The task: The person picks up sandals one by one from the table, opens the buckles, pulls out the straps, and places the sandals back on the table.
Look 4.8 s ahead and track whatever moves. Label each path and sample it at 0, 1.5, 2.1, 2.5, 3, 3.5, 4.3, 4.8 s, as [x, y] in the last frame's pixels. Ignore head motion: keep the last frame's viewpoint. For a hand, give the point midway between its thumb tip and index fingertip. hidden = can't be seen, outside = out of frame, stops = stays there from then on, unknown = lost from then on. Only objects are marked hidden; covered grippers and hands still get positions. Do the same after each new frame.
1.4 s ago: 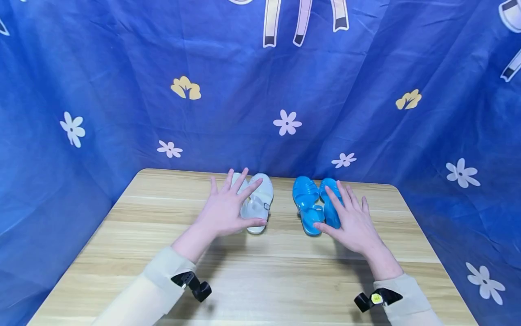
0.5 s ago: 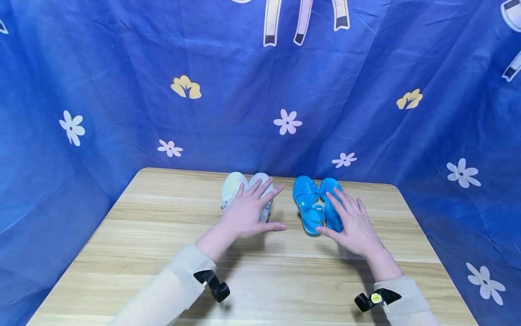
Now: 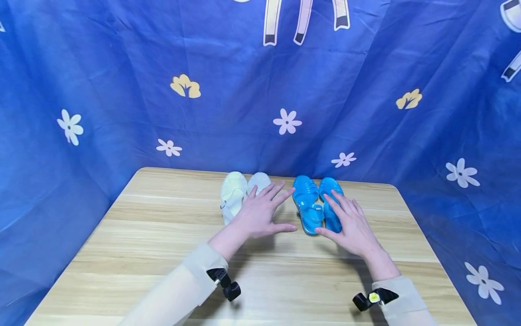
blue jelly sandal: [309, 205] [309, 205] [308, 204] [307, 206] [304, 213] [301, 220] [297, 230] [295, 235]
left hand: [282, 208] [293, 214] [291, 214] [290, 216] [285, 224] [281, 232] [275, 245] [272, 251]
right hand: [307, 213] [304, 217] [306, 218] [305, 222] [302, 231] [299, 240] [295, 254] [293, 260]

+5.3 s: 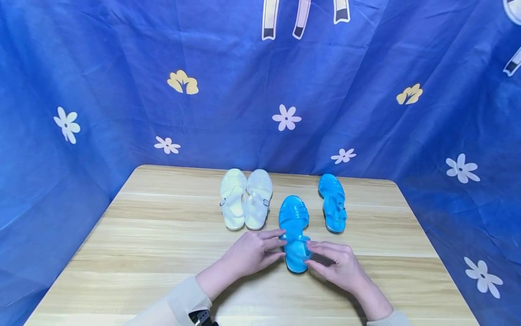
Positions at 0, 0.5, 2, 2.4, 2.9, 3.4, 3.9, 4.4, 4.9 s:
left hand: [272, 250] [265, 236] [269, 237] [268, 239] [269, 243] [269, 242] [270, 244] [272, 244] [276, 242]
right hand: [294, 258] [292, 252] [277, 243] stops

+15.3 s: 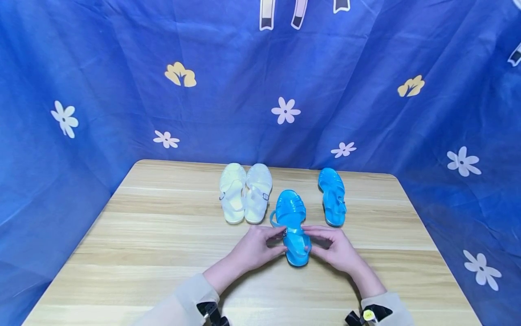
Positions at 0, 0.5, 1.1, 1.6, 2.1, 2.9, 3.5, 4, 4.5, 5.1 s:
blue jelly sandal: [293, 227] [296, 223] [297, 210] [299, 203] [300, 199] stops
left hand: [274, 239] [275, 234] [276, 219] [277, 209] [278, 205] [288, 214] [308, 209] [322, 210] [323, 216] [323, 224]
right hand: [292, 242] [294, 236] [294, 220] [296, 211] [297, 207] [314, 216] [334, 208] [331, 208] [330, 210] [332, 219]

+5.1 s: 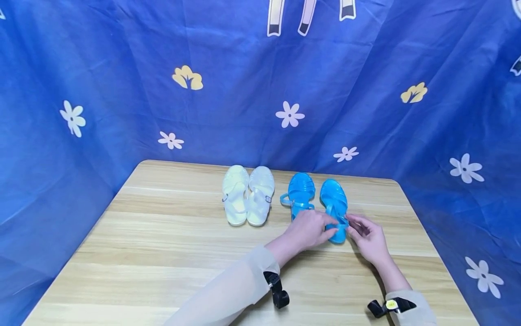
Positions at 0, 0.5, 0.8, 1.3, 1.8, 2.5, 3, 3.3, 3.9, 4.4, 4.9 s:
blue jelly sandal: [335, 210] [336, 217] [335, 223] [337, 233] [338, 238] stops
left hand: [326, 227] [327, 238] [328, 247] [332, 261] [333, 267] [337, 244] [335, 249] stops
right hand: [334, 223] [336, 232] [336, 238] [339, 248] [341, 254] [340, 251] [338, 251] [338, 252] [337, 247] [337, 246] [341, 248]

